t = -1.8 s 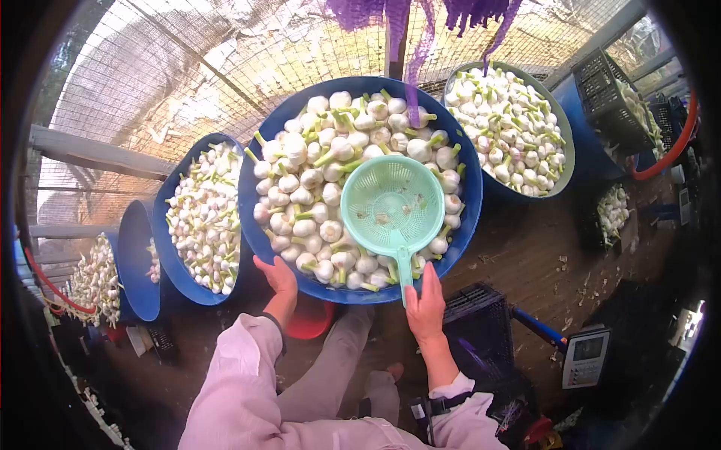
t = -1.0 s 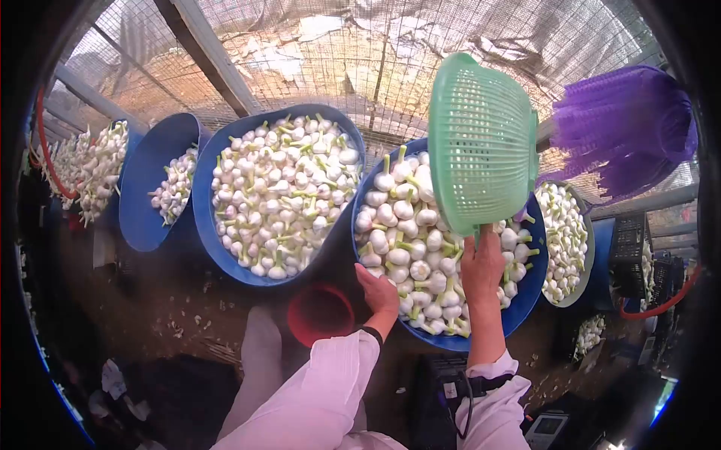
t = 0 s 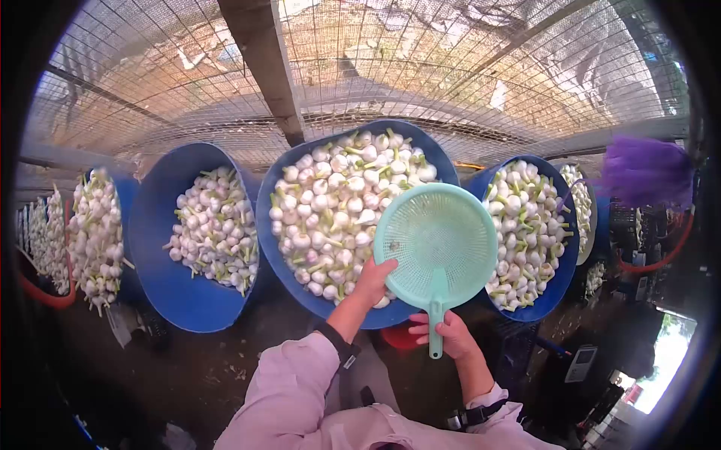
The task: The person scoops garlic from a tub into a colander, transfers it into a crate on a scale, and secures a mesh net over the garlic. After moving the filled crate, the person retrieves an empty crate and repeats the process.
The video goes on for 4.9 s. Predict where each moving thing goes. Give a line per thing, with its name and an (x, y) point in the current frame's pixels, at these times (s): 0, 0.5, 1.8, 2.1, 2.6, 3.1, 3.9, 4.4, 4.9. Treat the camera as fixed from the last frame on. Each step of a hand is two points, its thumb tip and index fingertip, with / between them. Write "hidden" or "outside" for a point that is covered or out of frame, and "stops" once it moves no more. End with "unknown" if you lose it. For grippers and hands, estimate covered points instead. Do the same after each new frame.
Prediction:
mint green plastic colander: (436, 245) (398, 263) (365, 246) (367, 246) (395, 280) (525, 368) (504, 396) (518, 389) (532, 381)
purple mesh net bag: (507, 356) (507, 356) (507, 356) (507, 356) (507, 356) (507, 356) (497, 354) (496, 348) (485, 346)
scoop of garlic bulbs: hidden hidden (345, 241) (350, 239) (337, 251) (471, 340) (478, 400) (490, 392) (505, 352)
left hand: (395, 261)/(395, 248) (373, 274)/(372, 255) (303, 251)/(288, 246) (299, 279)/(286, 274) (337, 288)/(333, 277) (507, 412)/(497, 401) (493, 368)/(493, 364) (494, 363)/(502, 352) (480, 354)/(486, 344)
right hand: (427, 327)/(421, 312) (416, 301)/(419, 286) (376, 264)/(374, 260) (390, 272)/(386, 263) (410, 313)/(402, 306) (510, 396)/(510, 388) (494, 410)/(491, 407) (507, 402)/(506, 401) (517, 393)/(524, 397)

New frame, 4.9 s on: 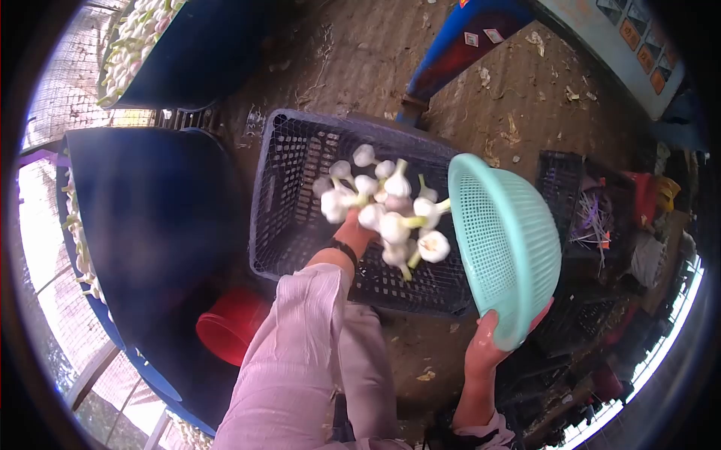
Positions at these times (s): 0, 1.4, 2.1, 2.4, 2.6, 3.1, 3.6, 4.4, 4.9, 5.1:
mint green plastic colander: (504, 247) (569, 335) (544, 343) (528, 336) (525, 334) (413, 382) (105, 371) (156, 340) (135, 354) (127, 356)
scoop of garlic bulbs: hidden hidden hidden hidden hidden hidden hidden (159, 343) (134, 353) (125, 354)
left hand: (364, 256)/(365, 223) (407, 233)/(401, 210) (286, 263)/(278, 224) (288, 233)/(282, 205) (365, 262)/(352, 238) (289, 400)/(284, 379) (166, 407)/(169, 409) (169, 393)/(172, 396) (165, 395)/(160, 395) (166, 387)/(163, 382)
right hand: (491, 311)/(539, 299) (529, 398)/(538, 380) (506, 407)/(524, 385) (497, 399)/(519, 376) (495, 398)/(517, 373) (404, 437)/(404, 412) (120, 386)/(101, 367) (157, 345)/(159, 341) (139, 363)/(142, 359) (132, 369)/(134, 361)

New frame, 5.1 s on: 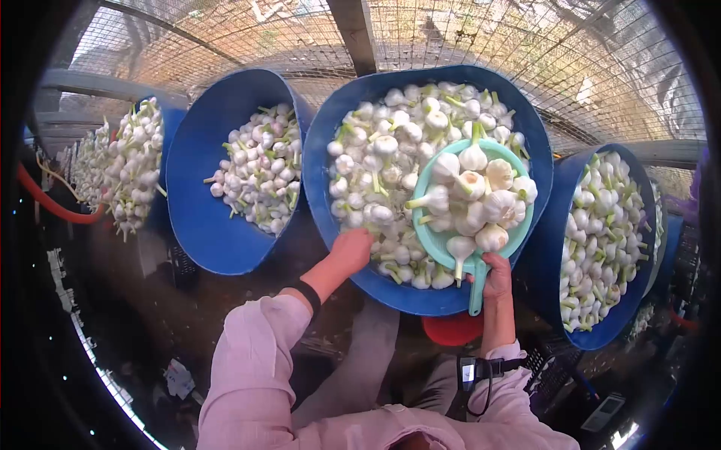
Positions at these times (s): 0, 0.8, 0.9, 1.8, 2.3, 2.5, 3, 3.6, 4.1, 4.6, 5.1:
mint green plastic colander: (473, 206) (563, 334) (571, 365) (533, 436) (520, 437) (523, 438) (553, 426) (537, 249) (451, 200) (458, 211) (574, 381)
scoop of garlic bulbs: (475, 199) (564, 332) (572, 363) hidden hidden hidden hidden hidden hidden hidden hidden
scoop of garlic bulbs: hidden hidden hidden hidden hidden hidden hidden hidden hidden (452, 197) (577, 376)
left hand: (367, 243)/(372, 234) (252, 301)/(248, 286) (262, 300)/(255, 283) (547, 399)/(547, 388) (528, 395)/(531, 382) (519, 405)/(515, 400) (506, 398)/(507, 387) (388, 299)/(382, 290) (394, 296)/(392, 292) (390, 296)/(388, 293) (419, 295)/(404, 274)
right hand: (485, 255)/(478, 238) (551, 381)/(551, 367) (553, 404)/(553, 395) (521, 449)/(525, 448) outside/(511, 445) outside/(513, 446) (537, 445)/(538, 440) (522, 304)/(563, 274) (454, 225)/(468, 211) (468, 261)/(462, 248) (552, 419)/(553, 411)

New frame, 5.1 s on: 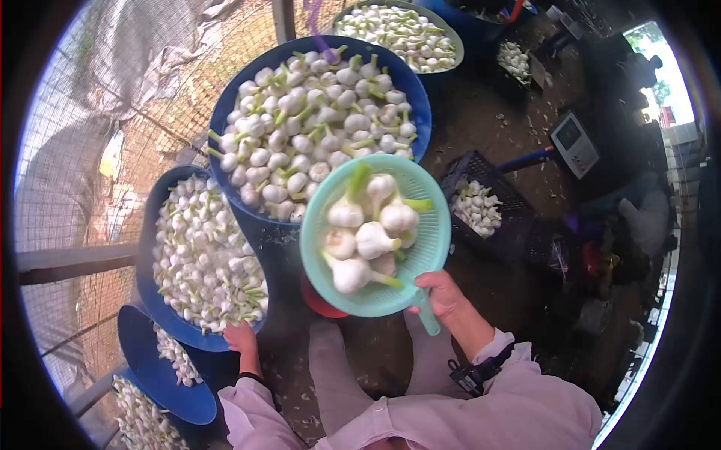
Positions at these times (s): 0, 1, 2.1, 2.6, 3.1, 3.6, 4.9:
mint green plastic colander: (375, 235) (549, 161) (365, 113) (357, 134) (363, 115) (357, 137) (476, 123)
scoop of garlic bulbs: hidden hidden (359, 124) (344, 137) (348, 128) (339, 142) (480, 109)
left hand: (246, 322)/(229, 323) (376, 229)/(349, 227) (301, 152)/(294, 171) (319, 147)/(307, 163) (308, 149)/(314, 156) (302, 144)/(296, 162) (496, 113)/(457, 78)
right hand: (418, 280)/(408, 274) (564, 193)/(557, 185) (383, 114)/(381, 99) (378, 139)/(373, 121) (383, 119)/(382, 102) (372, 142)/(372, 125) (505, 148)/(494, 139)

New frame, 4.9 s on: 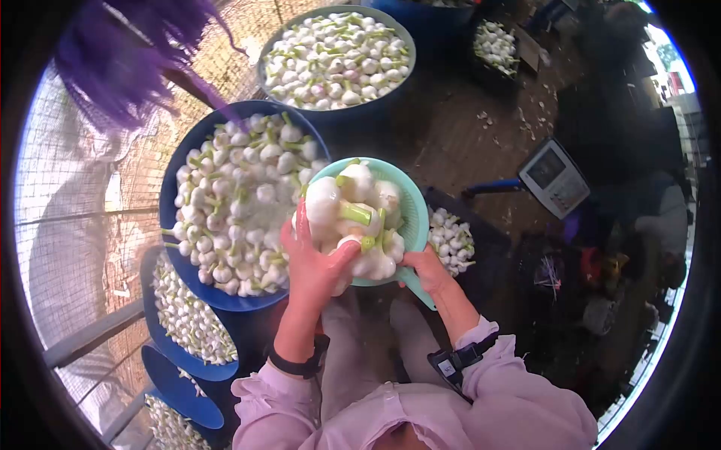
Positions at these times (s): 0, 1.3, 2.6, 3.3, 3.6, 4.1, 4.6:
mint green plastic colander: (366, 222) (492, 267) (258, 195) (260, 205) (260, 205) (260, 205) (267, 203)
scoop of garlic bulbs: (354, 220) (494, 259) hidden hidden hidden hidden hidden
left hand: (357, 244)/(304, 201) (502, 269)/(503, 267) (226, 253)/(228, 257) (245, 259)/(237, 258) (243, 259)/(230, 257) (225, 251)/(224, 250) (246, 233)/(237, 235)
right hand: (399, 257)/(392, 237) (496, 295)/(507, 281) (282, 218)/(272, 183) (275, 168)/(285, 161) (275, 142)/(279, 150) (272, 237)/(276, 198) (276, 217)/(281, 189)

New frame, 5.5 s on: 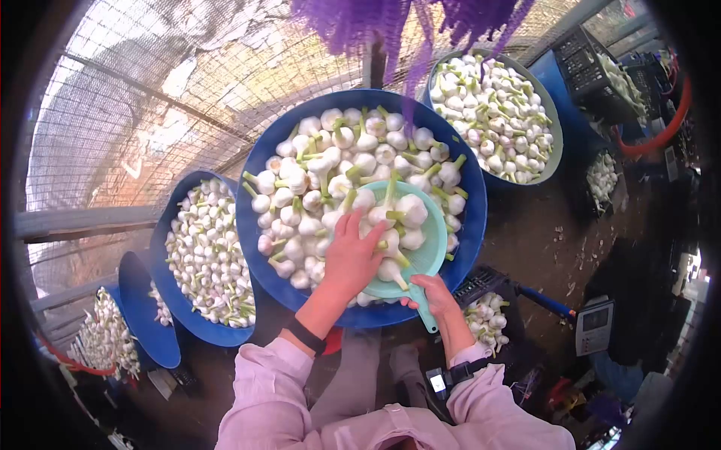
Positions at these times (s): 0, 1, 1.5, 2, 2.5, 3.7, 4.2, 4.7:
mint green plastic colander: (392, 238) (538, 358) (453, 249) (372, 216) (388, 219) (529, 339) (540, 352) (501, 342)
scoop of garlic bulbs: hidden hidden hidden hidden (364, 226) (531, 343) hidden hidden
left hand: (380, 255)/(385, 225) (480, 348)/(483, 334) (368, 268)/(358, 256) (318, 228)/(318, 230) (339, 220)/(345, 224) (521, 345)/(531, 311) (468, 342)/(467, 329) (453, 343)/(453, 332)
right hand: (414, 278)/(407, 270) (520, 379)/(538, 379) (476, 300)/(504, 267) (395, 234)/(387, 202) (393, 242)/(404, 211) (527, 373)/(532, 353) (522, 372)/(544, 371) (507, 386)/(503, 381)

